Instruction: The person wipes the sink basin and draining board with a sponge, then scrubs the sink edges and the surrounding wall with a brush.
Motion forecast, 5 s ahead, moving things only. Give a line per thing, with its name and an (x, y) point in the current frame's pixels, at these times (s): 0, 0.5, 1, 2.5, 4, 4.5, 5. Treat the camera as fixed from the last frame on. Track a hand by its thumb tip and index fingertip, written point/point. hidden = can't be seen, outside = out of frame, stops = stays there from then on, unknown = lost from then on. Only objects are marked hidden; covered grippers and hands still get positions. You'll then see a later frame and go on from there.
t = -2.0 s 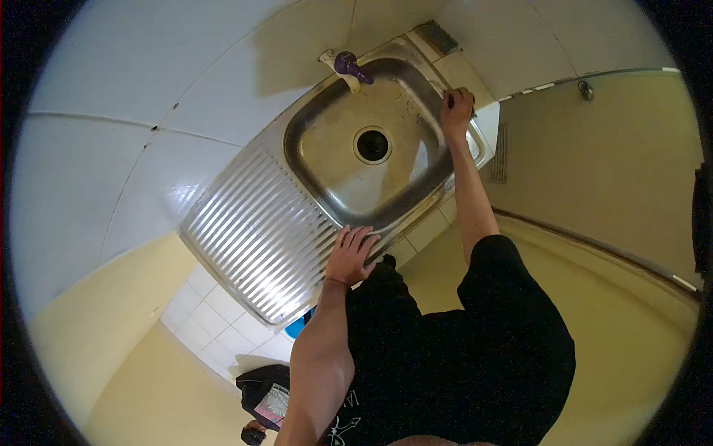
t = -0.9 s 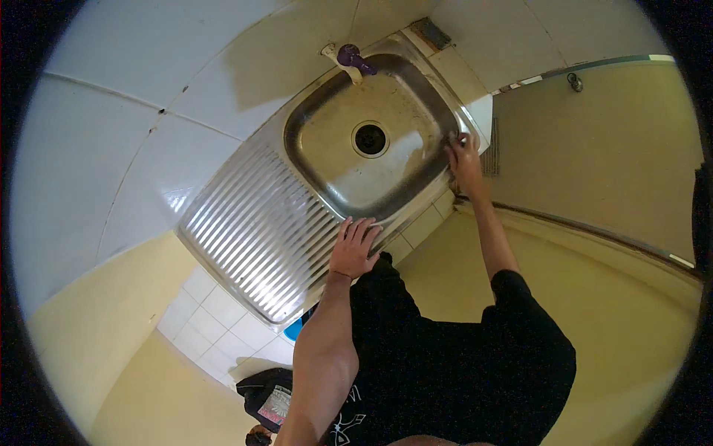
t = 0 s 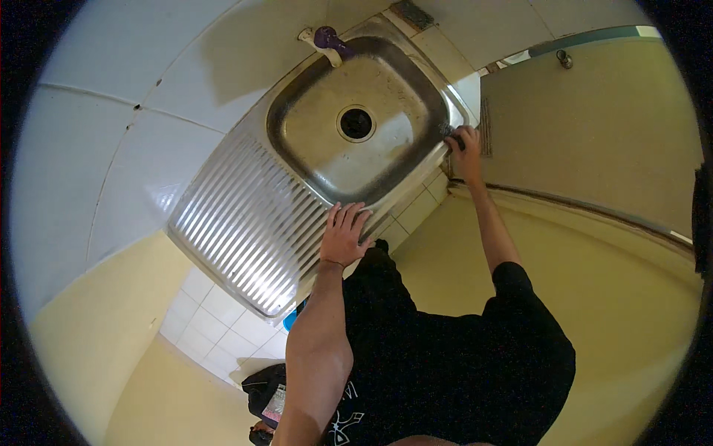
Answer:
dark steel wool scrubber: (456, 138) (441, 133) (451, 126) (405, 163) (334, 67) (352, 66) (352, 56)
left hand: (370, 237)/(369, 212) (369, 236)/(366, 207) (368, 234)/(364, 199) (373, 238)/(368, 196) (369, 238)/(364, 204) stops
right hand: (448, 139)/(453, 130) (445, 141)/(441, 128) (448, 134)/(447, 120) (408, 169)/(400, 161) (332, 60)/(334, 47) (344, 67)/(345, 67) (340, 63)/(341, 63)

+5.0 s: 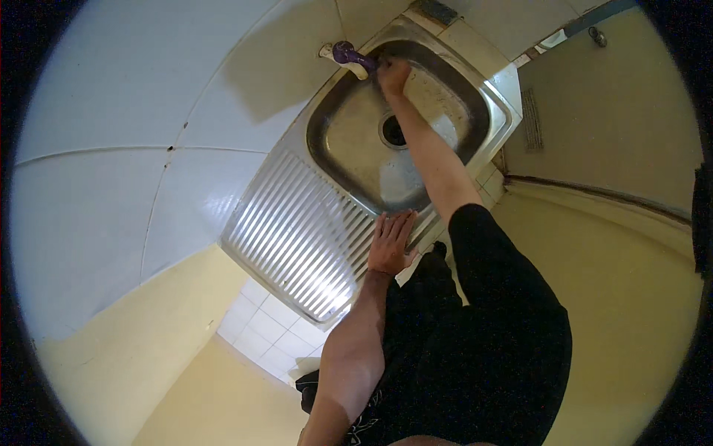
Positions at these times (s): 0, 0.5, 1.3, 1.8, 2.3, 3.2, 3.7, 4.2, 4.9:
dark steel wool scrubber: (384, 61) hidden hidden (398, 86) (369, 100) (330, 125) (326, 124) (381, 105) (365, 98)
right hand: (373, 70)/(376, 70) (372, 74)/(376, 75) (362, 98)/(364, 93) (389, 87)/(385, 75) (367, 98)/(377, 93) (329, 119)/(329, 120) (330, 105)/(331, 107) (371, 96)/(375, 94) (358, 90)/(361, 83)

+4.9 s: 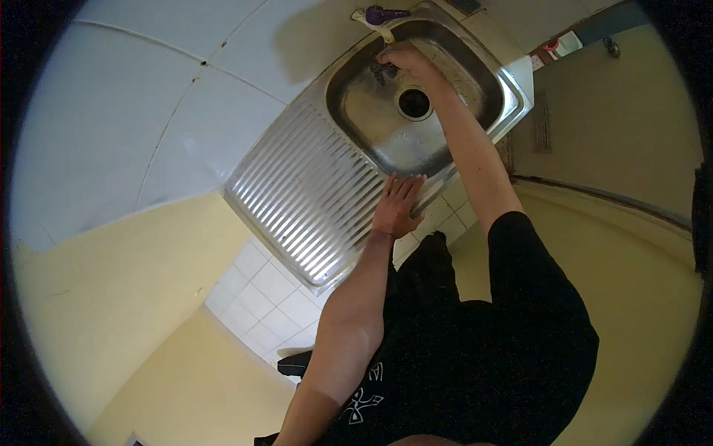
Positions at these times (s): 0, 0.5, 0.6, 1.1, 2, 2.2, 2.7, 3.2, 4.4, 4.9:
dark steel wool scrubber: (383, 71) (360, 141) (374, 147) (366, 147) (397, 74) (391, 77) (382, 100) (405, 86) (418, 96) (408, 90)
left hand: (422, 213)/(424, 176) (420, 214)/(418, 181) (422, 214)/(420, 182) (422, 220)/(418, 191) (423, 215)/(424, 180) (425, 216)/(425, 180) (420, 216)/(420, 181) (426, 214)/(428, 180) (390, 70)/(392, 69) (396, 54)/(395, 56)
right hand: (377, 62)/(381, 58) (358, 140)/(358, 136) (370, 148)/(372, 144) (361, 151)/(362, 150) (391, 64)/(394, 63) (388, 71)/(389, 69) (385, 98)/(381, 95) (392, 76)/(398, 68) (414, 91)/(414, 83) (416, 93)/(417, 82)

